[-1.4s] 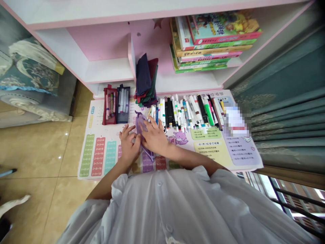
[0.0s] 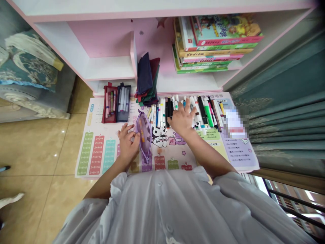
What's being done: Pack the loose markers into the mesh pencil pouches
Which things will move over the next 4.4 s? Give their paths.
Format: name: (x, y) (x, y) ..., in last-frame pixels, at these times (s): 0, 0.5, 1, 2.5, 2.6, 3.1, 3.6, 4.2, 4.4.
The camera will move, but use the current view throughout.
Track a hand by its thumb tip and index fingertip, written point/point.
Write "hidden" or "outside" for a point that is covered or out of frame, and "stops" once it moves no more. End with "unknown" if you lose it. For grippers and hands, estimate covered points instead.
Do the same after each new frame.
black marker: (170, 108) (170, 108) (147, 131) (141, 131) stops
white marker with yellow band: hidden hidden hidden (164, 107) (164, 107) (165, 107) (160, 112) (142, 130) (141, 128)
right hand: (169, 117)/(171, 116) (171, 118)/(173, 118) (152, 141)/(155, 144) (160, 114)/(164, 115) (161, 115)/(165, 115) (162, 116)/(166, 116) (162, 120)/(163, 122) (145, 137)/(147, 139) (143, 135)/(145, 136)

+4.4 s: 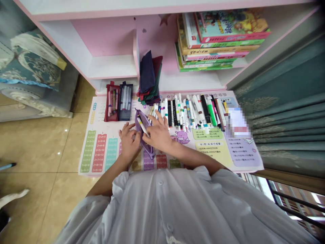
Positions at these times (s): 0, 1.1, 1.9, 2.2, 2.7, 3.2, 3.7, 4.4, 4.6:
white marker with dark green band: hidden (167, 106) (167, 106) (166, 107) (156, 114) (143, 125) (143, 125) (145, 127) (145, 127)
right hand: (145, 134)/(147, 135) (163, 116)/(165, 116) (165, 115)/(171, 112) (167, 113)/(172, 113) (159, 124)/(161, 127) (147, 134)/(148, 135) (145, 134)/(146, 130) (147, 126)/(150, 124) (165, 114)/(168, 113)

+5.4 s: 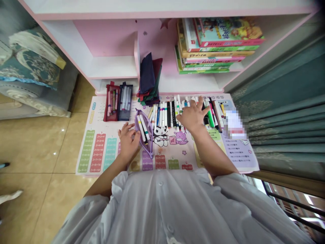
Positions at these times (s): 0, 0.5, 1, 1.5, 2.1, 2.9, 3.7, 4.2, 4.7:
white marker with pale band: (179, 108) (162, 111) (144, 126) (143, 125) (144, 127) (144, 127) (144, 127) hidden hidden
white marker with green label: hidden hidden hidden hidden hidden (178, 111) (158, 121) (144, 126) (142, 125)
right hand: (180, 115)/(183, 115) (167, 125)/(169, 128) (149, 138)/(150, 139) (146, 137)/(147, 134) (147, 131)/(149, 132) (178, 121)/(181, 120) (162, 132)/(165, 135) (148, 137)/(149, 138) (145, 136)/(146, 135)

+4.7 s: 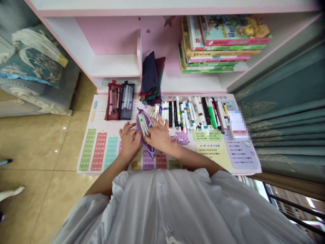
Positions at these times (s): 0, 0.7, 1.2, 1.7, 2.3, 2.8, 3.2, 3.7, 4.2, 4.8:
white marker with teal and purple bands: hidden hidden (183, 113) (183, 113) (183, 114) (164, 118) (146, 125) (145, 123) (146, 126) (146, 126)
right hand: (147, 135)/(147, 134) (170, 120)/(171, 121) (182, 122)/(186, 118) (181, 120)/(187, 119) (182, 121)/(186, 123) (168, 128)/(170, 132) (149, 135)/(152, 136) (147, 132)/(149, 131) (154, 122)/(157, 122) (179, 117)/(182, 115)

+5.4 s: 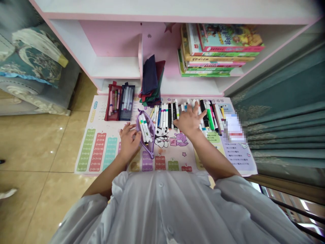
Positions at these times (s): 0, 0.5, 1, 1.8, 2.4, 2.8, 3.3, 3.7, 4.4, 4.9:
white marker with lime band: (177, 109) (173, 111) (149, 128) (146, 126) (147, 128) stops
black marker: (170, 115) (170, 115) (170, 115) (170, 115) (170, 115) (170, 114) (169, 113) (165, 115) (145, 126) (144, 127)
right hand: (177, 120)/(181, 116) (175, 122)/(176, 124) (154, 139)/(156, 141) (147, 136)/(148, 136) (169, 125)/(174, 124) (168, 126)/(175, 119) (167, 124)/(172, 122) (165, 127)/(167, 129) (147, 138)/(149, 136) (145, 139)/(147, 134)

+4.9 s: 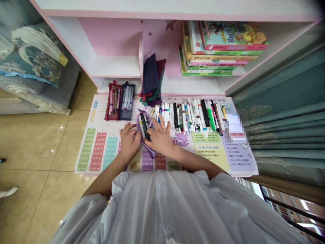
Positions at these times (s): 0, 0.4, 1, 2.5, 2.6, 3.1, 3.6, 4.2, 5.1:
purple mesh pencil pouch: (145, 133) (147, 133) (147, 133) (146, 133) (146, 134) (146, 133) (143, 137) (155, 145) (161, 135)
white marker with purple band: (168, 113) (168, 113) (168, 113) (149, 126) (149, 126) (147, 130) (147, 130) hidden hidden
left hand: (139, 132)/(139, 137) (139, 132)/(139, 137) (139, 132)/(139, 137) (139, 132)/(139, 137) (139, 132)/(139, 138) (139, 132)/(139, 135) (135, 134)/(137, 135) (153, 139)/(155, 141) (148, 136)/(146, 136)
right hand: (145, 139)/(147, 134) (161, 122)/(164, 123) (164, 123)/(171, 121) (152, 135)/(153, 136) (151, 135)/(152, 135) (154, 132)/(152, 133) (153, 132)/(151, 135) (163, 146)/(162, 149) (164, 140)/(167, 139)

